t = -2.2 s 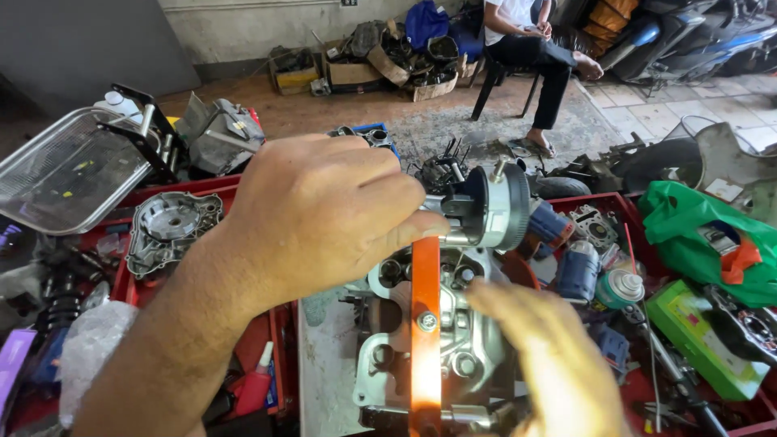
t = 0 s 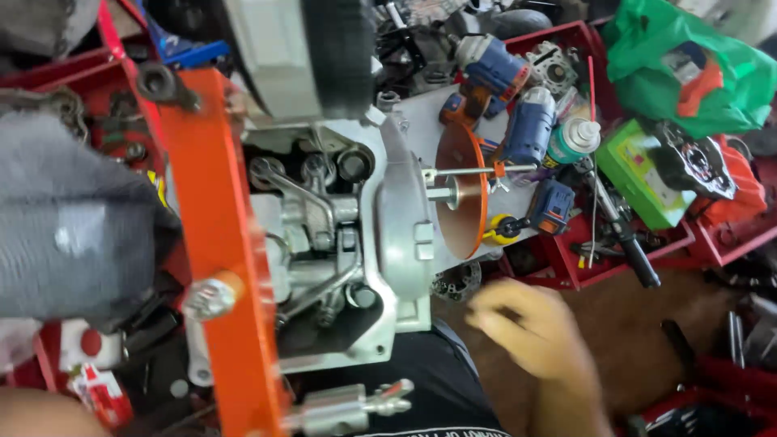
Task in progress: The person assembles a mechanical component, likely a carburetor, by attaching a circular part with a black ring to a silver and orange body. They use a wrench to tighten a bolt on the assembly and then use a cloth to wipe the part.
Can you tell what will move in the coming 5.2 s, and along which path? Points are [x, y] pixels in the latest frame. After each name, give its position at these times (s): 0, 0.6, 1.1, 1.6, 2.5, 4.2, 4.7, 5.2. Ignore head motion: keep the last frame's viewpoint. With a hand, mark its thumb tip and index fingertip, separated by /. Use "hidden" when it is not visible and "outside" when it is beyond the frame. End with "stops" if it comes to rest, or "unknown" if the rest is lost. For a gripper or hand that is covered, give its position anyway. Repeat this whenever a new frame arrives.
silver combination wrench: hidden [437, 275] [438, 258] [440, 199] [434, 193] [434, 238] hidden hidden
gray cloth rag: hidden outside outside outside outside hidden [282, 397] [214, 333]
silver hex bolt: [210, 299] [210, 299] [210, 299] [392, 210] [355, 209] [215, 359] stops
right hand: [478, 311]/[467, 303] [452, 286]/[448, 260] [616, 267]/[611, 183] [574, 107]/[469, 49] [506, 220]/[568, 144] [450, 282]/[442, 258] unknown

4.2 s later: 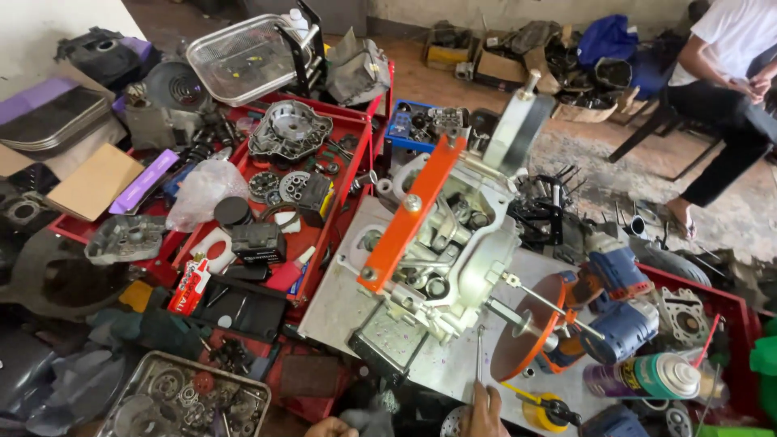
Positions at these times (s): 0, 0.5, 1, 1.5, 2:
gray cloth rag: hidden [330, 322] [332, 255] [346, 206] [342, 192]

